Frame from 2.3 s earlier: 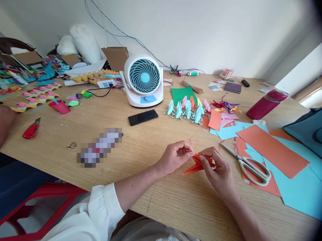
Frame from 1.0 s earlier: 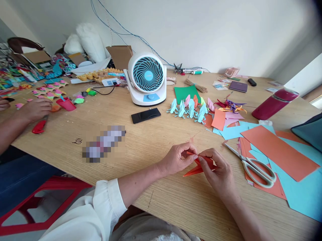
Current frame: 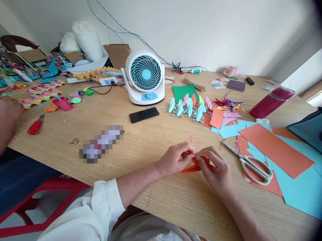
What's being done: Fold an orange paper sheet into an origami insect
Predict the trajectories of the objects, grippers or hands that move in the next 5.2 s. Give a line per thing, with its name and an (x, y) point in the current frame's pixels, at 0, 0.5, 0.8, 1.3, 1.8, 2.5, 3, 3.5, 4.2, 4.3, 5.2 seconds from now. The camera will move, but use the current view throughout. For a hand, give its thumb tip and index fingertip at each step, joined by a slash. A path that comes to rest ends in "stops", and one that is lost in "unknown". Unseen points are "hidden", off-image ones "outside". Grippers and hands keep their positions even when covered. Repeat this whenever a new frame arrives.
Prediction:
folded orange origami paper: (197, 164) (197, 163) (196, 162) (195, 162) (195, 162) (195, 159) (195, 158) (195, 164) (194, 164) (195, 164) (203, 160)
right hand: (198, 157)/(195, 158) (199, 157)/(196, 158) (199, 157)/(198, 160) (199, 156)/(199, 159) (199, 158)/(198, 161) (203, 156)/(202, 159) (203, 156)/(202, 158) (199, 160)/(198, 162) (199, 160)/(198, 161) (200, 161)/(198, 161) (209, 155)/(208, 157)

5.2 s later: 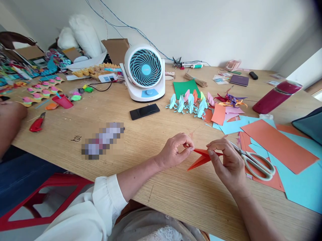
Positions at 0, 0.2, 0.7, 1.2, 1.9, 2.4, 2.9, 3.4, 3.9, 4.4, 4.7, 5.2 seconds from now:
folded orange origami paper: (204, 157) (201, 157) (203, 156) (202, 158) (199, 157) (203, 151) (211, 157) (212, 161) (211, 163) (210, 157) (205, 161) (208, 159)
left hand: (193, 147)/(193, 151) (193, 147)/(194, 151) (195, 146)/(192, 147) (198, 150)/(196, 150) (198, 152)/(196, 152) (192, 140)/(188, 144) (197, 150)/(193, 150) (198, 158)/(195, 158) (199, 158)/(198, 158) (198, 157)/(199, 154) (199, 158)/(199, 158) (198, 158)/(199, 159)
right hand: (211, 151)/(210, 153) (207, 152)/(206, 154) (206, 151)/(205, 153) (204, 152)/(201, 152) (203, 154)/(201, 154) (208, 147)/(209, 143) (214, 148)/(213, 153) (211, 152)/(211, 156) (209, 153)/(209, 157) (210, 150)/(209, 151) (202, 154)/(201, 156) (206, 151)/(205, 154)

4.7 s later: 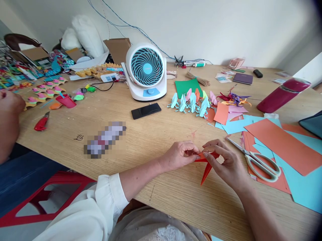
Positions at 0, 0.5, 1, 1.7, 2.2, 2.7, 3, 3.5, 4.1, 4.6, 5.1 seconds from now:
folded orange origami paper: (207, 161) (210, 159) (212, 157) (215, 155) (207, 134) (209, 136) (209, 138) (207, 138) (189, 144) stops
left hand: (201, 158)/(201, 157) (200, 157)/(201, 159) (198, 155)/(198, 158) (197, 156)/(197, 158) (195, 144)/(190, 149) (198, 148)/(195, 153) (202, 154)/(199, 156) (201, 155)/(194, 159) (194, 138)/(189, 141) (192, 135)/(187, 142) (190, 133)/(185, 141)
right hand: (204, 153)/(203, 156) (208, 150)/(207, 153) (213, 148)/(212, 150) (215, 147)/(213, 149) (211, 144)/(209, 146) (206, 144)/(208, 146) (205, 145)/(205, 149) (199, 149)/(197, 153) (188, 157)/(190, 164) (188, 160)/(192, 167) (188, 159)/(191, 169)

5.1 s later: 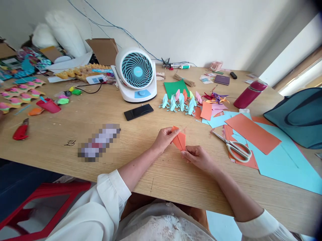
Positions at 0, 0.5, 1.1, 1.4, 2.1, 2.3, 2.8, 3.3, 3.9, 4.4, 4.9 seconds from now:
left hand: (181, 129)/(177, 137) (182, 131)/(176, 138) (184, 133)/(176, 139) (183, 133)/(175, 139) (184, 137)/(181, 134) (187, 136)/(181, 129) (187, 137)/(183, 142) stops

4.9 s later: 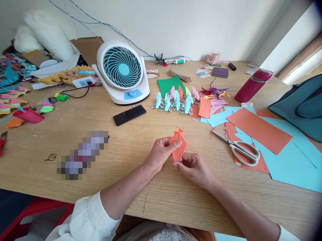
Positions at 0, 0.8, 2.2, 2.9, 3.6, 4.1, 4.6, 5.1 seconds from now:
folded orange origami paper: (178, 145) (180, 150) (198, 146) (199, 146) (194, 136) (187, 137) (183, 140) (181, 153)
left hand: (184, 142)/(180, 147) (187, 148)/(178, 155) (186, 152)/(184, 160) (188, 155)/(183, 161) (185, 150)/(180, 157) (183, 150)/(178, 157) (180, 138)/(174, 134) (178, 153)/(180, 157)
right hand: (172, 165)/(184, 170) (189, 146)/(187, 152) (196, 141)/(196, 147) (197, 140)/(198, 146) (197, 141)/(195, 149) (183, 149)/(184, 149) (186, 149)/(186, 156) (191, 149)/(188, 140)

